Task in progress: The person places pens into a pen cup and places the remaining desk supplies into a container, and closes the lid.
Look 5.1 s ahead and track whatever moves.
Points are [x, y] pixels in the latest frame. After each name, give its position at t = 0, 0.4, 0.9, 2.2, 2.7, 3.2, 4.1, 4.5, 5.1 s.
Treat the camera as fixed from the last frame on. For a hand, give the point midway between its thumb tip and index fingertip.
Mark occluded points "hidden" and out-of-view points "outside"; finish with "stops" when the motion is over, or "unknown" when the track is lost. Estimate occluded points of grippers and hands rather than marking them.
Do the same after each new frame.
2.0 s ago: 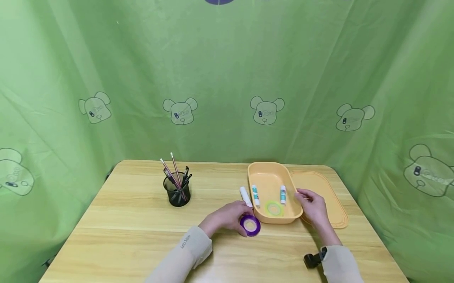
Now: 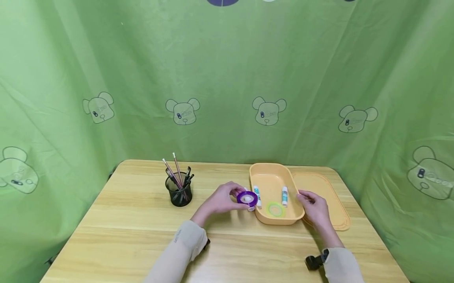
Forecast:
purple tape roll: [248, 199] [256, 195] [269, 186] [270, 186] [270, 188] [268, 191] stops
left hand: [258, 198] [266, 194] [279, 186] [280, 185] [280, 187] [280, 188] [277, 183] [269, 179] [257, 189]

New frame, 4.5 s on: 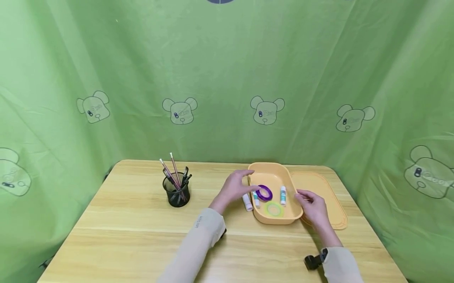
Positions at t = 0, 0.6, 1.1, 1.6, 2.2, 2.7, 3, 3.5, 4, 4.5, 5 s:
white glue stick: [247, 201] [247, 201] [246, 199] [247, 198] [247, 197] [243, 190] [241, 186] [240, 181] [244, 179] [251, 181] [256, 185]
left hand: [267, 178] [255, 189] [257, 195] [257, 195] [258, 195] [254, 189] [251, 184] [251, 181] [255, 178] [261, 180] [266, 184]

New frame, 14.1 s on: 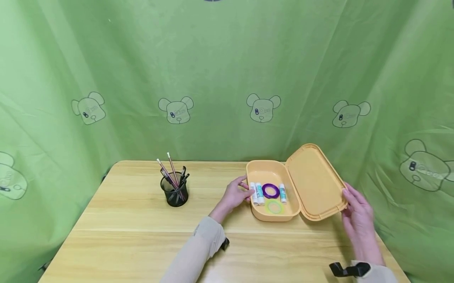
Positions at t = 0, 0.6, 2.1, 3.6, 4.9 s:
orange plastic lid: [316, 182] [311, 182] [286, 181] [283, 189] [282, 190]
left hand: [261, 183] [261, 183] [261, 183] [261, 183] [270, 187]
right hand: [353, 186] [341, 187] [298, 199] [284, 207] [316, 186]

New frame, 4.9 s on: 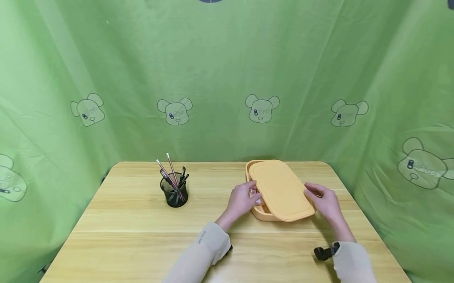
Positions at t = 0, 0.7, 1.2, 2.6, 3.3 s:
orange plastic lid: [282, 189] [279, 187] [275, 187] [272, 188] hidden
left hand: [269, 186] [268, 181] [264, 180] [261, 181] unknown
right hand: [315, 185] [312, 187] [308, 188] [305, 189] unknown

